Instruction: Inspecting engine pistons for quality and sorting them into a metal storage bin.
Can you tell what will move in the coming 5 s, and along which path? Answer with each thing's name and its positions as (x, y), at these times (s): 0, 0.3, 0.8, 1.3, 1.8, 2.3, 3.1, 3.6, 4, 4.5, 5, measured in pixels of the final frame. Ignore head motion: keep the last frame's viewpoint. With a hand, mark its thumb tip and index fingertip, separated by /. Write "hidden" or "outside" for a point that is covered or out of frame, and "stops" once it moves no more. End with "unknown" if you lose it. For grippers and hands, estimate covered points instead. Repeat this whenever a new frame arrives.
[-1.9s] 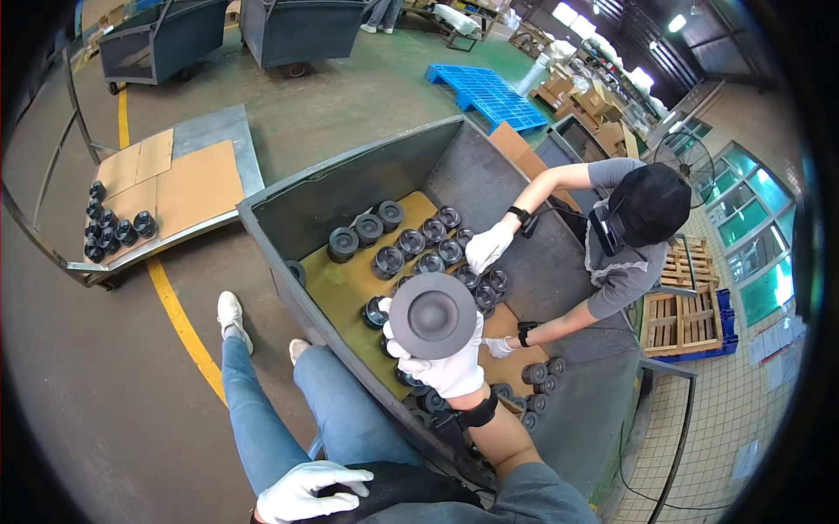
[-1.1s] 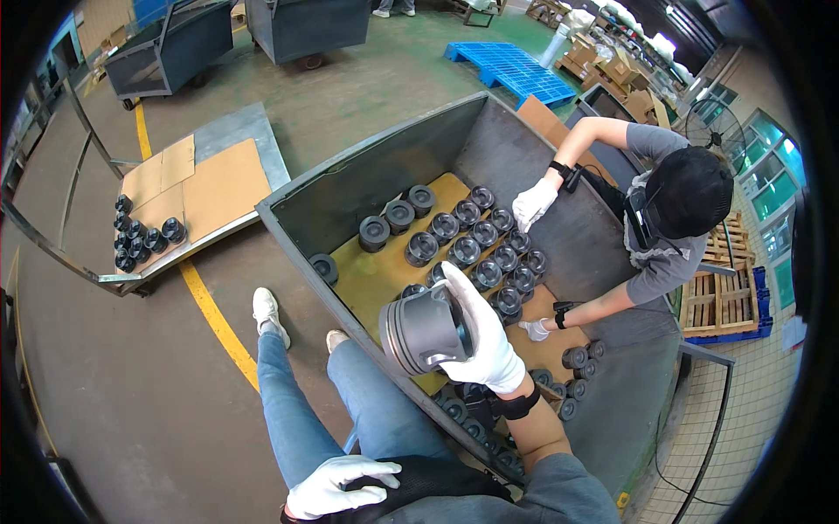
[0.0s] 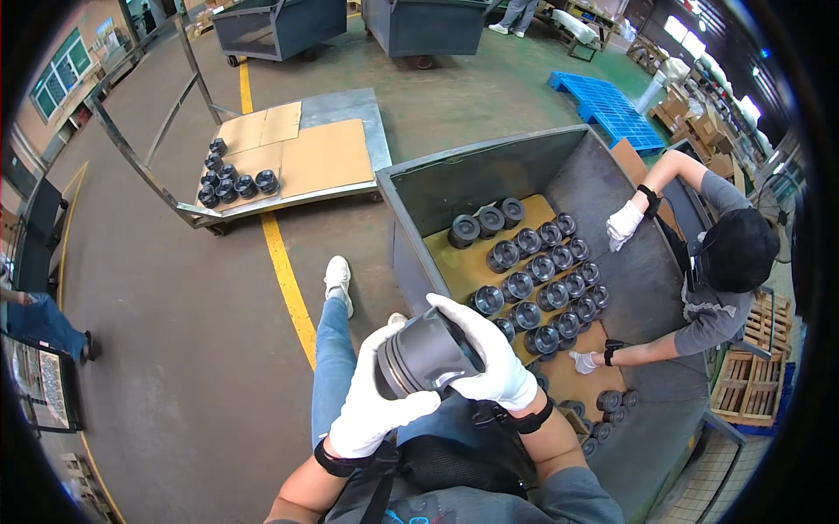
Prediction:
dark gray engine piston: (425, 356) (432, 368) (454, 370) (527, 386) (567, 409) (678, 445) hidden hidden hidden hidden hidden
dark gray engine piston: (413, 252) (413, 252) (413, 252) (413, 252) (413, 252) (413, 252) (413, 252) (411, 253) (436, 263) (496, 308) (320, 435)
left hand: (439, 404)/(398, 324) (447, 416)/(416, 331) (468, 410)/(445, 344) (517, 425)/(517, 352) (566, 455)/(581, 388) (488, 400)/(493, 376) (485, 450)/(503, 411) (390, 445)/(403, 428) (387, 443)/(399, 424) (334, 422)/(356, 400) (264, 408)/(303, 372)
right hand: (449, 382)/(437, 298) (458, 389)/(443, 309) (539, 387)/(542, 384) (537, 426)/(547, 388) (559, 425)/(563, 399) (670, 461)/(675, 454) (513, 413)/(514, 406) (417, 269)/(427, 247) (430, 279)/(443, 257) (496, 338)/(524, 260) (381, 417)/(378, 362)

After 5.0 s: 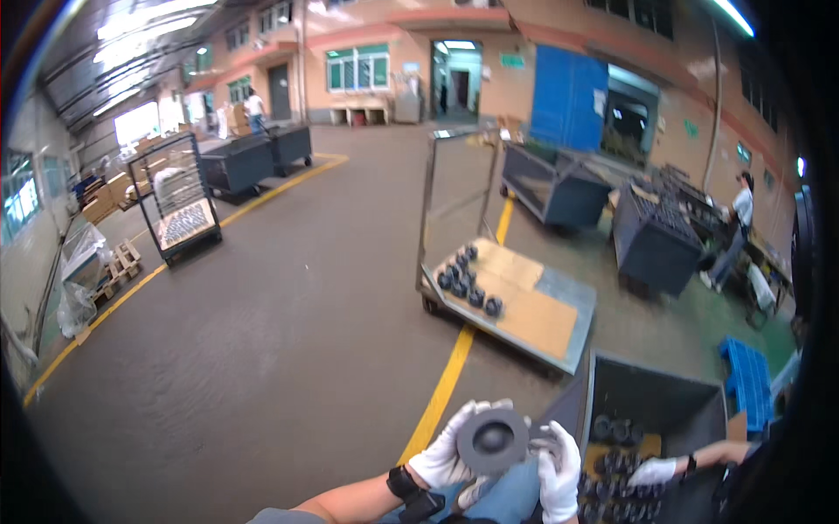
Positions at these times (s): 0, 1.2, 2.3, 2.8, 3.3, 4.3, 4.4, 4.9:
dark gray engine piston: (493, 440) (518, 461) (512, 466) hidden hidden hidden hidden hidden
left hand: (471, 406)/(507, 406) (499, 423)/(523, 441) (531, 443)/(528, 463) (523, 508)/(535, 506) outside (461, 448)/(467, 444) (436, 445)/(441, 443) (442, 468)/(447, 471)
right hand: (528, 456)/(546, 428) (522, 482)/(532, 460) (491, 497)/(545, 445) unknown

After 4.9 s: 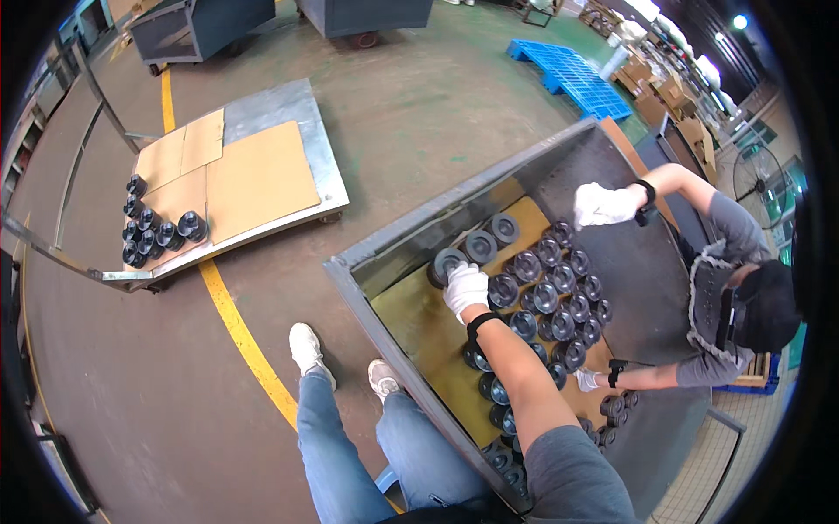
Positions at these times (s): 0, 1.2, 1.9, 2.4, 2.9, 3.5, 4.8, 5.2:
dark gray engine piston: (447, 267) outside outside outside outside outside outside outside
right hand: (454, 282)/(455, 274) outside outside outside outside outside outside outside

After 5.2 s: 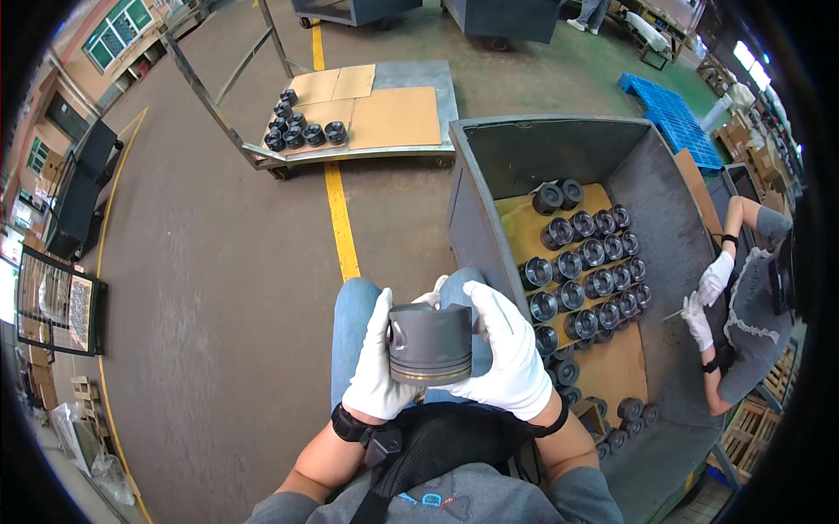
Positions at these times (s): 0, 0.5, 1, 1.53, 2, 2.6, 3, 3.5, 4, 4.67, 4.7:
dark gray engine piston: (430, 345) (450, 338) (396, 370) (403, 358) (564, 292) (505, 222) (502, 206) stops
dark gray engine piston: (547, 198) (547, 198) (547, 198) (547, 198) (547, 198) (547, 198) (547, 198) (544, 201) (541, 208) (367, 346) (369, 348)
left hand: (381, 297)/(436, 300) (395, 301)/(443, 301) (378, 299)/(445, 307) (376, 298)/(433, 305) (427, 382)/(471, 332) (410, 381)/(427, 375) (424, 335)/(441, 330) (409, 354)/(425, 353) (399, 300)/(433, 290) (310, 317)/(368, 277) (310, 316)/(369, 278)
right hand: (444, 374)/(475, 285) (442, 369)/(477, 323) (433, 430)/(467, 305) (425, 433)/(456, 308) (536, 342)/(564, 248) (488, 239)/(515, 221) (490, 216)/(516, 203) (541, 216)/(543, 214) (550, 260)/(548, 250) (408, 347)/(401, 302) (406, 346)/(399, 303)

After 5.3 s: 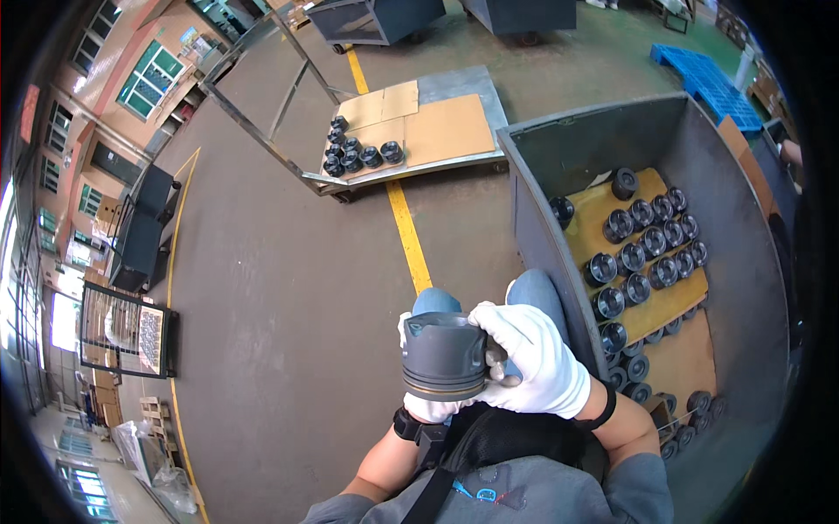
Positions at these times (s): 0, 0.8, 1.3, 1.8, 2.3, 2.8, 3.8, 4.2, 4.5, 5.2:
dark gray engine piston: (443, 356) (439, 355) (455, 346) (458, 343) (459, 339) (441, 387) (441, 383) (448, 379) (477, 354) (588, 196)
left hand: (391, 324)/(473, 321) (381, 328)/(461, 319) (408, 332)/(425, 307) (406, 369)/(456, 336) (470, 403)/(414, 307) (428, 348)/(458, 325) (419, 397)/(447, 326) (457, 422)/(423, 318) (473, 409)/(438, 310) (447, 369)/(447, 374)
right hand: (477, 389)/(479, 315) (466, 385)/(472, 307) (474, 373)/(462, 313) (474, 380)/(476, 306) (470, 397)/(476, 295) (460, 425)/(468, 330) (470, 437)/(469, 321) (469, 427)/(459, 324) (482, 394)/(482, 295) (577, 206)/(604, 191)

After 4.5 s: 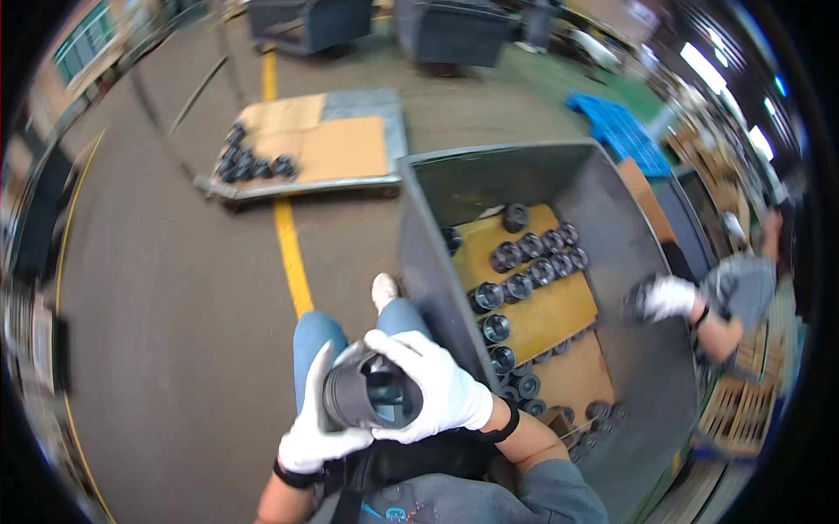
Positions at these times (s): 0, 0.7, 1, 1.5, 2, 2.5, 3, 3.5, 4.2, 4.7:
dark gray engine piston: (371, 392) (476, 229) (468, 235) stops
dark gray engine piston: (499, 359) (499, 359) (499, 359) (499, 359) (500, 366) (520, 323) (528, 322) (585, 298) (585, 275) (585, 275)
dark gray engine piston: (493, 327) (493, 327) (493, 327) (493, 327) (493, 327) (493, 327) (498, 335) (563, 313) (570, 279) (570, 279)
pair of gray engine pistons: (502, 292) (502, 292) (502, 292) (502, 292) (502, 292) (502, 292) (502, 292) (502, 292) (503, 297) (514, 325)
left hand: (372, 443)/(326, 345) (339, 403)/(339, 407) (336, 396)/(340, 390) (324, 385)/(351, 374) (310, 401)/(342, 384) (299, 397)/(340, 385) (349, 371)/(357, 377) (367, 362)/(363, 371) (370, 360)/(364, 375) (345, 376)/(343, 390)
right hand: (380, 428)/(372, 332) (463, 238)/(492, 225) (452, 245)/(480, 230) (498, 295)/(504, 294) (506, 366)/(508, 364) (521, 330)/(527, 326) (501, 339)/(503, 341) (572, 311)/(575, 311) (492, 301)/(499, 295) (509, 325)/(512, 329)

